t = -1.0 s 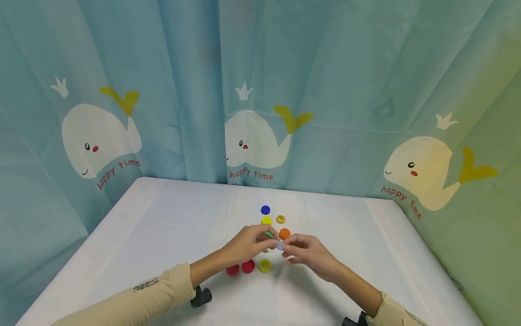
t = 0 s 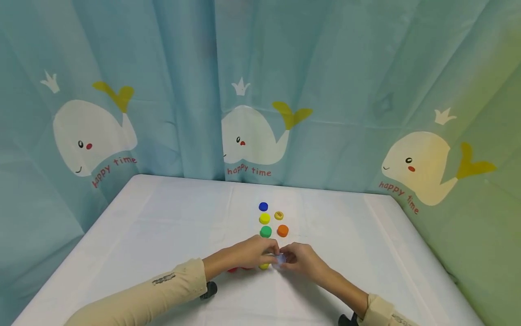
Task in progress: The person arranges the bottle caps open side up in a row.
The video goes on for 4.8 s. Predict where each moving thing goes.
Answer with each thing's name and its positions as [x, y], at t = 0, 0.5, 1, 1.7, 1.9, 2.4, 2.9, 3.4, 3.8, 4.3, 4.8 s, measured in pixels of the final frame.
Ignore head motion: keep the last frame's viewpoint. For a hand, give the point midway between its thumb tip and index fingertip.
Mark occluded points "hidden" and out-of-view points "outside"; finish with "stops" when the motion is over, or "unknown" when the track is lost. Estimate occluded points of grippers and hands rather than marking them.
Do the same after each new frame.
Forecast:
green bottle cap: [265, 232] [265, 232] [265, 232] [265, 232] [265, 231] [265, 230] [266, 229] [266, 228] [269, 228] [274, 221] [282, 228]
left hand: [277, 262] [275, 264] [267, 240] [264, 230] [263, 229] [263, 236] [264, 234] [265, 231] [267, 226] [273, 225] [281, 231]
right hand: [279, 261] [278, 264] [284, 259] [273, 231] [269, 231] [267, 233] [266, 234] [268, 233] [270, 231] [275, 225] [284, 232]

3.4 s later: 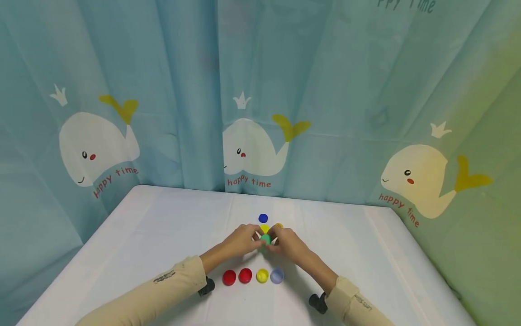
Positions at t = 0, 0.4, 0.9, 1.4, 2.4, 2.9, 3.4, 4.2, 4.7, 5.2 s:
green bottle cap: [265, 239] [269, 238] [273, 232] [281, 239] [293, 262] [292, 270] [291, 274] [291, 275] stops
left hand: [264, 241] [266, 236] [273, 235] [280, 241] [288, 264] [280, 272] [281, 275] [283, 275] [270, 257] [256, 221]
right hand: [267, 243] [269, 242] [274, 235] [284, 243] [296, 268] [295, 278] [294, 281] [295, 281] [294, 265] [284, 226]

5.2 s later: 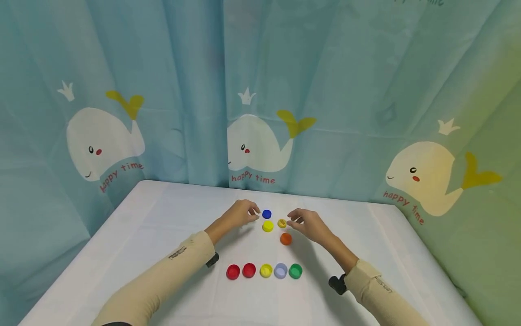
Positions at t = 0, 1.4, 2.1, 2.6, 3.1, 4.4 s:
dark blue bottle cap: [266, 214] [267, 213] [269, 209] [269, 201] [272, 210] [286, 237]
left hand: [260, 218] [264, 216] [266, 210] [267, 202] [270, 210] [285, 241]
right hand: [287, 223] [269, 216] [269, 214] [269, 206] [275, 212] [287, 244]

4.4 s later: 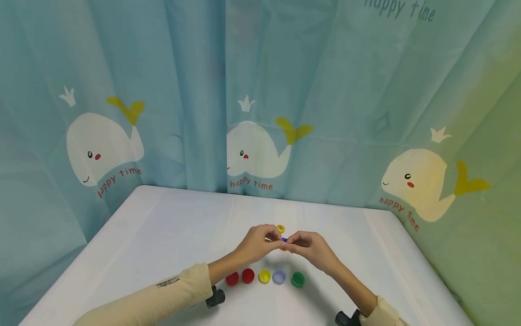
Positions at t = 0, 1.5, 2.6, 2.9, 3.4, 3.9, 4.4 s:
dark blue bottle cap: [285, 241] [312, 274] stops
left hand: [284, 246] [306, 282] [294, 257] [277, 234] [265, 227] [263, 231] [263, 233]
right hand: [286, 249] [317, 282] [311, 277] [301, 254] [277, 233] [268, 232] [267, 233]

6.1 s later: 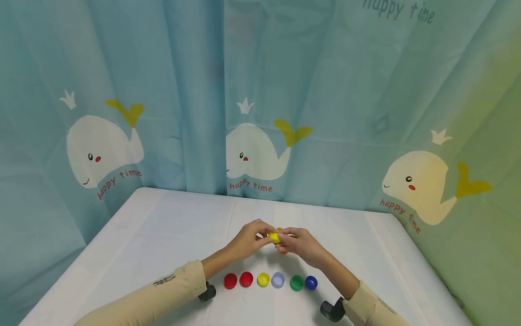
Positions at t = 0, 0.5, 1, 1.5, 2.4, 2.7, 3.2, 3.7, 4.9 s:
bright yellow bottle cap: [274, 237] [286, 245] [303, 255] [317, 266] [324, 279] stops
left hand: [275, 238] [288, 247] [296, 259] [310, 276] [316, 288] [316, 288] [309, 271] [282, 234] [276, 231]
right hand: [277, 238] [290, 249] [306, 264] [321, 274] [328, 287] [327, 287] [325, 274] [312, 251] [282, 231]

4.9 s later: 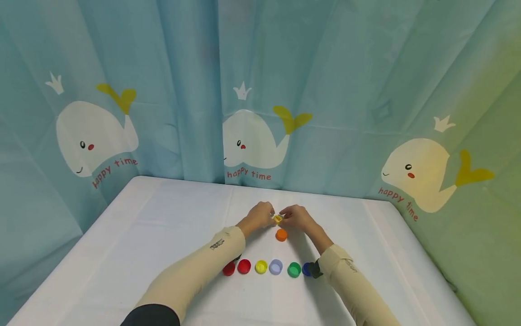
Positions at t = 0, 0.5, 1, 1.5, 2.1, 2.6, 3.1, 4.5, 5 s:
small golden yellow bottle cap: [278, 218] [277, 218] [278, 211] [275, 215] [277, 222] [282, 232] [288, 240] [331, 257] [337, 263]
left hand: [274, 221] [277, 221] [276, 212] [274, 213] [275, 221] [277, 230] [285, 241] [323, 261] [329, 264]
right hand: [280, 220] [279, 223] [278, 215] [275, 218] [278, 223] [282, 233] [289, 245] [335, 266] [341, 273]

